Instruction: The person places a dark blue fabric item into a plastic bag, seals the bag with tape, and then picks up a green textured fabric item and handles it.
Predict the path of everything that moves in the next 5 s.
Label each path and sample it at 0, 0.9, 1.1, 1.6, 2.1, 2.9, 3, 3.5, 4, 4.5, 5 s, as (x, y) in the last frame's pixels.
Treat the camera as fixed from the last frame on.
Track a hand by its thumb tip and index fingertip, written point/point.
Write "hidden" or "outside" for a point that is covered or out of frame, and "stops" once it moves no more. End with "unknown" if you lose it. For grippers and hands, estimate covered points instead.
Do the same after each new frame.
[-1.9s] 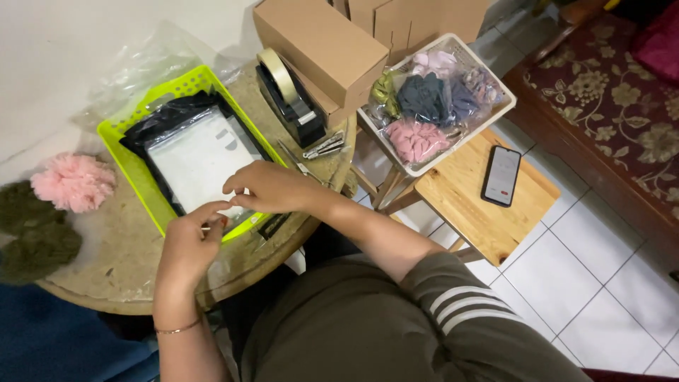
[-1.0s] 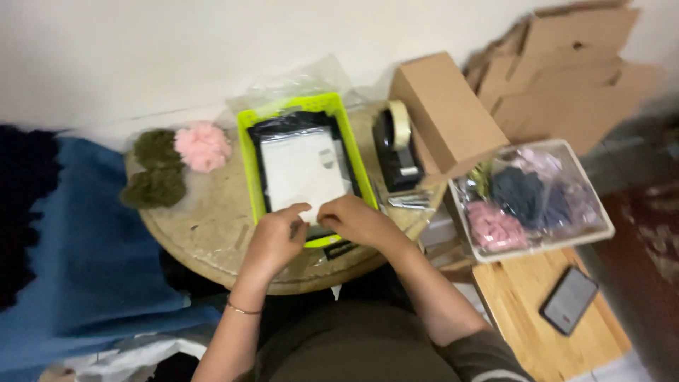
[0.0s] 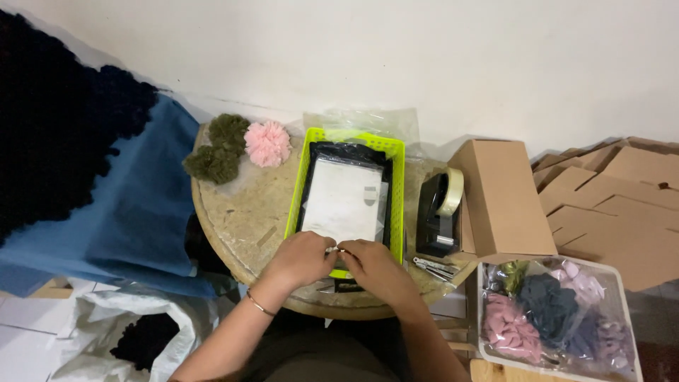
left hand: (335, 252)/(335, 250) (339, 254)/(336, 241) (336, 253)/(338, 236) (343, 259)/(336, 233) (359, 291)/(363, 264) (342, 291)/(349, 264) (336, 278)/(342, 251) (303, 222)/(309, 199) (264, 223)/(275, 213) (171, 168)/(162, 162) (190, 172)/(175, 153)
right hand: (342, 252)/(334, 247) (342, 260)/(333, 253) (340, 261)/(337, 266) (344, 261)/(336, 253) (366, 297)/(364, 296) (364, 276)/(367, 264) (365, 263)/(362, 256) (349, 296)/(343, 287) (335, 300)/(336, 282) (339, 310)/(337, 304) (352, 321)/(352, 321)

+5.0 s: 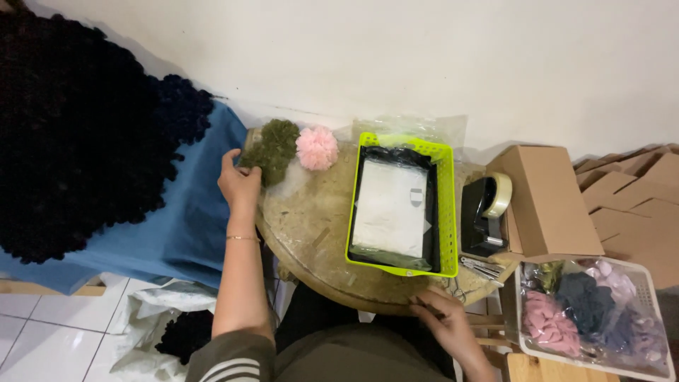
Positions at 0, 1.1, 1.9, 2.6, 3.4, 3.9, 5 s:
olive green ruffled scrunchie: (266, 164) (409, 235) (397, 237) (413, 243) (422, 262) (408, 265) (407, 220)
small black thread snips: hidden (442, 241) (443, 245) (458, 254) (476, 265) (450, 264) (464, 253)
left hand: (252, 169)/(238, 151) (380, 254)/(365, 205) (381, 245)/(388, 198) (395, 248)/(397, 217) (409, 261)/(403, 265) (386, 242)/(389, 247) (395, 232)/(384, 168)
right hand: (412, 305)/(411, 305) (414, 222)/(420, 226) (413, 234)/(416, 225) (421, 249)/(419, 225) (452, 277)/(465, 226) (424, 256)/(422, 244) (478, 235)/(457, 212)

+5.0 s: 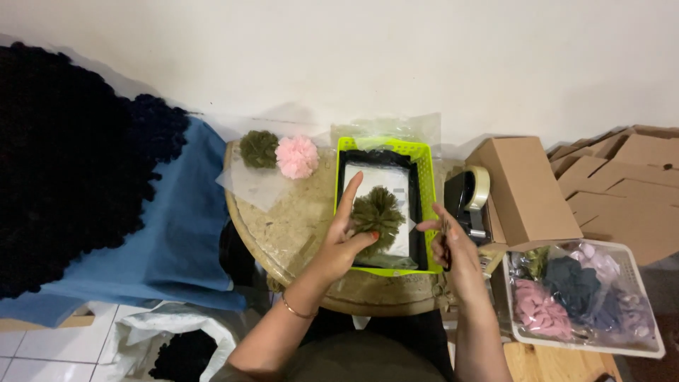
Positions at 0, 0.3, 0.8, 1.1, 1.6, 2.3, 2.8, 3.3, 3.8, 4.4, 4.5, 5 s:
olive green ruffled scrunchie: (377, 218) (385, 220) (385, 229) (387, 232) (388, 233) (384, 234) (382, 236) (372, 233) (379, 241) stops
small black thread snips: (445, 246) (438, 249) (425, 257) (422, 257) (420, 265) (422, 265) (420, 262) (427, 263) (426, 250) (420, 274) (430, 270) (425, 265)
left hand: (376, 231)/(359, 169) (382, 220)/(371, 176) (389, 242)/(375, 180) (390, 254)/(379, 192) (388, 257)/(381, 192) (380, 257)/(377, 194) (381, 257)/(375, 191) (372, 264)/(371, 200) (375, 269)/(376, 200) (383, 258)/(372, 194) (382, 257)/(372, 195) (387, 258)/(377, 202)
right hand: (458, 227)/(437, 207) (433, 251)/(422, 224) (404, 252)/(391, 228) (404, 248)/(393, 231) (397, 258)/(389, 240) (402, 255)/(391, 242) (401, 257)/(393, 238) (398, 263)/(393, 240) (399, 237)/(397, 241) (394, 265)/(390, 263) (402, 267)/(398, 251) (412, 253)/(391, 235)

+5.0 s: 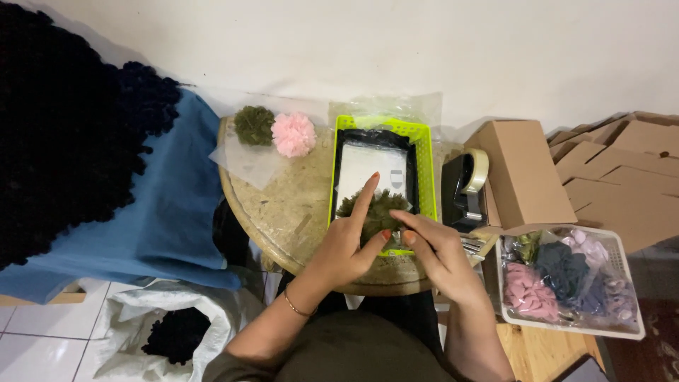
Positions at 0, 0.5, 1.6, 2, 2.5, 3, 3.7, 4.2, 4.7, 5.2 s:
olive green ruffled scrunchie: (378, 215) (378, 212) (380, 220) (385, 221) (385, 227) (390, 230) (389, 231) (394, 233) (395, 234) (384, 226)
small black thread snips: (422, 241) (419, 249) (444, 244) (413, 261) (444, 248) (436, 250) (421, 274) (453, 260) (438, 252) (448, 258)
left hand: (385, 234)/(377, 176) (379, 229)/(372, 169) (384, 229)/(378, 178) (375, 219)/(383, 182) (395, 236)/(387, 187) (403, 244)/(393, 193) (393, 234)/(390, 189) (404, 250)/(394, 192) (401, 240)/(387, 181) (391, 255)/(399, 197)
right hand: (410, 228)/(389, 210) (395, 236)/(387, 228) (422, 233)/(415, 218) (387, 259)/(378, 237) (420, 241)/(418, 221) (418, 242)/(416, 225) (394, 274)/(396, 252) (420, 254)/(424, 228) (414, 234)/(414, 240) (417, 247)/(416, 237)

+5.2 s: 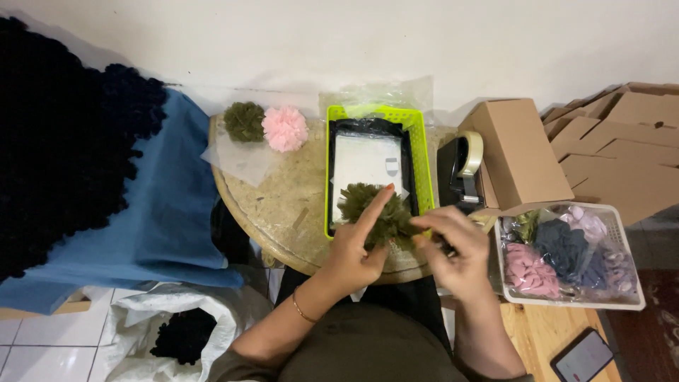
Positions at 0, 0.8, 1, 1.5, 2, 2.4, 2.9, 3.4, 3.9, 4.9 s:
small black thread snips: (442, 243) (451, 252) (424, 245) (429, 235) (422, 245) (445, 240) (439, 245) (436, 237) (411, 238) (428, 259)
left hand: (386, 244)/(390, 185) (392, 243)/(389, 178) (395, 247)/(404, 189) (389, 239)/(390, 187) (386, 238)/(393, 192) (383, 233)/(384, 175) (379, 243)/(387, 189) (370, 240)/(384, 196) (376, 238)/(398, 206) (388, 263)/(404, 212)
right hand: (411, 234)/(410, 224) (423, 246)/(415, 226) (398, 231)/(401, 228) (404, 225)/(405, 226) (407, 244)/(404, 216) (428, 230)/(421, 217) (415, 229)/(412, 223) (435, 241)/(422, 209) (412, 246)/(407, 218) (395, 242)/(395, 241)

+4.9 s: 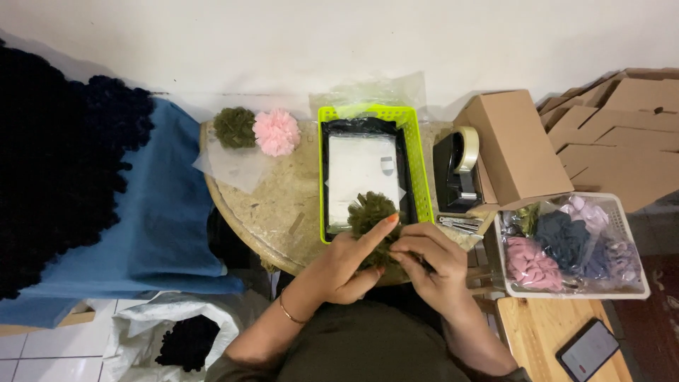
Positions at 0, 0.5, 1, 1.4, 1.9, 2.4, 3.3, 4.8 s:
olive green ruffled scrunchie: (375, 223) (381, 236) (378, 242) (368, 227) (361, 223) (371, 229) (384, 235) (384, 251)
small black thread snips: (423, 263) (416, 278) (413, 259) (412, 254) (396, 249) (444, 253) (440, 250) (426, 250)
left hand: (384, 268)/(397, 216) (381, 244)/(377, 185) (385, 251)/(379, 193) (383, 254)/(386, 203) (382, 254)/(396, 210) (381, 255)/(390, 199) (390, 274)/(397, 216) (387, 276)/(396, 235)
right hand: (390, 247)/(389, 245) (386, 265)/(389, 254) (406, 267)/(402, 234) (406, 256)/(407, 227) (399, 248)/(398, 230) (412, 255)/(418, 220) (413, 233)/(417, 238) (399, 242)/(400, 237)

